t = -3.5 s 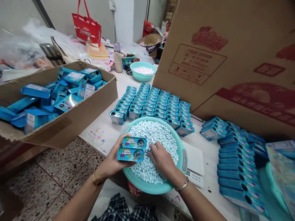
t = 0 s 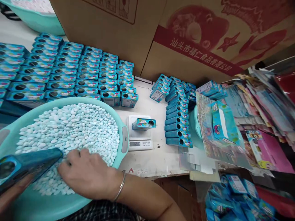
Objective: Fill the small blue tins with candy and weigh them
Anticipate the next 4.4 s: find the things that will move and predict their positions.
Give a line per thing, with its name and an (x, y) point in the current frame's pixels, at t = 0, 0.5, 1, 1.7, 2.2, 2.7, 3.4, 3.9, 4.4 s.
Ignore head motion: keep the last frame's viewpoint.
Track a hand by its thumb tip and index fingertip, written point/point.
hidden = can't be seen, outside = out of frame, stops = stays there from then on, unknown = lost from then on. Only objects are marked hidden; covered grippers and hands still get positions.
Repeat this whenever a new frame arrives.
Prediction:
small blue candy tin: (144, 124) (144, 124) (141, 124) (81, 137) (80, 146) (139, 129) (143, 123) stops
small blue candy tin: hidden hidden (21, 181) hidden hidden (14, 180) stops
handful of pale blue candies: hidden hidden hidden hidden (107, 139) (168, 128) (178, 143) (174, 128) hidden
right hand: (70, 169)/(69, 167) (70, 171)/(64, 166) (144, 125)/(142, 116) (97, 124)/(89, 128) (112, 122)/(112, 126) (173, 118)/(177, 120) (186, 132)/(183, 134) (181, 114)/(179, 116) (162, 114)/(160, 118)

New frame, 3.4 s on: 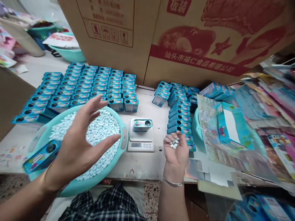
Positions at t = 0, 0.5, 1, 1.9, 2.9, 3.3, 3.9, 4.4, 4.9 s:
small blue candy tin: (142, 125) (142, 125) (142, 125) (142, 125) (154, 106) (157, 103) stops
small blue candy tin: (42, 157) (42, 157) (42, 157) (42, 157) (42, 157) (42, 157) (41, 158) (143, 122) (143, 122)
handful of pale blue candies: (175, 144) (168, 127) hidden hidden hidden hidden (149, 148) (175, 157) (173, 138)
left hand: (120, 134)/(103, 97) (119, 135)/(115, 111) (133, 132)/(133, 112) (133, 130)/(132, 113) (166, 97)/(162, 95) (152, 67)/(149, 74) (50, 160)/(45, 144) (143, 127)/(147, 119) (120, 124)/(101, 83)
right hand: (183, 133)/(179, 134) (174, 115)/(172, 117) (153, 114)/(153, 118) (149, 119)/(147, 119) (183, 159)/(171, 154) (177, 155)/(173, 152) (151, 134)/(152, 135) (181, 146)/(182, 146) (180, 127)/(179, 129)

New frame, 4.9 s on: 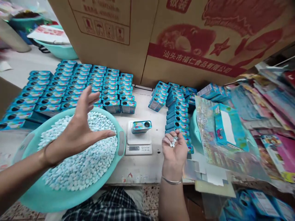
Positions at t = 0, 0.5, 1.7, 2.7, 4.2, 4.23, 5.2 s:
small blue candy tin: (142, 126) (142, 126) (161, 131) (145, 127) (154, 130) (155, 130) (142, 126)
handful of pale blue candies: (173, 142) (169, 124) (161, 135) (172, 145) (157, 138) (157, 138) hidden
left hand: (117, 132)/(96, 87) (129, 136)/(123, 103) (155, 135)/(164, 129) (139, 133)/(136, 103) (150, 132)/(152, 129) (150, 133)/(153, 128) (134, 128)/(128, 100)
right hand: (180, 131)/(179, 133) (176, 112)/(172, 115) (165, 127)/(166, 126) (179, 138)/(178, 136) (161, 129)/(162, 128) (161, 129)/(162, 128) (160, 148)/(157, 147)

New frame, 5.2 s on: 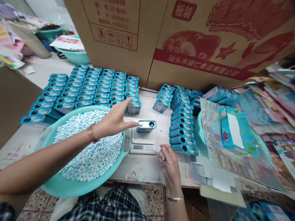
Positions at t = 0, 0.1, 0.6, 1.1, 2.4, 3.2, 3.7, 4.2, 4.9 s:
handful of pale blue candies: hidden hidden hidden hidden hidden hidden hidden (182, 178) (171, 166)
left hand: (139, 126)/(134, 100) (128, 122)/(124, 99) (98, 130)/(98, 114) (103, 138)/(104, 122) (103, 141)/(106, 127) (129, 126)/(131, 109) (159, 119)/(154, 115) (159, 124)/(158, 117) (146, 122)/(146, 101)
right hand: (163, 147)/(161, 146) (161, 147)/(159, 146) (146, 140)/(143, 139) (139, 140)/(138, 140) (160, 119)/(158, 122) (186, 140)/(179, 138) (175, 165)/(171, 165) (183, 164)/(178, 165) (171, 152)/(168, 153)

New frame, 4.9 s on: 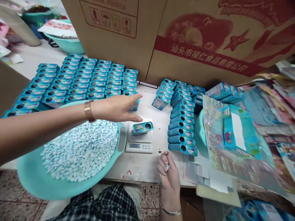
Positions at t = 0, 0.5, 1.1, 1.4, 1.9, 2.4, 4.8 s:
small blue candy tin: (142, 128) (142, 128) (142, 128) (142, 128) (142, 132) (161, 106) hidden
handful of pale blue candies: (167, 166) (169, 153) (173, 164) (175, 170) (178, 179) (182, 179) hidden
left hand: (142, 120)/(143, 97) (139, 125)/(141, 106) (140, 137)/(143, 116) (143, 128)/(144, 107) (153, 128)/(152, 121) (168, 97)/(164, 99) outside
right hand: (169, 152)/(166, 153) (170, 137)/(167, 138) (149, 124)/(147, 123) (187, 139)/(180, 140) (182, 162)/(174, 164) (185, 166)/(177, 167) unknown

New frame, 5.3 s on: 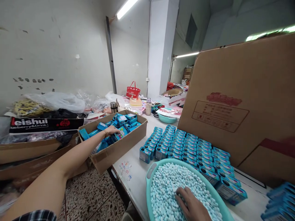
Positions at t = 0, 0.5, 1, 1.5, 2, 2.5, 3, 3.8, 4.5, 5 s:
pair of small blue tins: (119, 133) (116, 135) (164, 164) (178, 186) (154, 172) (175, 191) (179, 194) (175, 182) (176, 183) (179, 194)
left hand: (121, 131)/(119, 131) (121, 134)/(118, 134) (153, 166)/(165, 154) (182, 197)/(173, 171) (160, 180)/(151, 163) (168, 199)/(175, 186) (179, 200)/(175, 176) (175, 193)/(173, 169) (179, 195)/(174, 171) (172, 200)/(178, 187)
right hand: (178, 195)/(176, 196) (178, 194)/(176, 195) (171, 202)/(181, 172) (176, 213)/(185, 182) (164, 208)/(161, 203) (193, 189)/(192, 180) (192, 170)/(189, 171) (190, 162)/(183, 168) (197, 165)/(179, 165) (189, 179)/(186, 181)

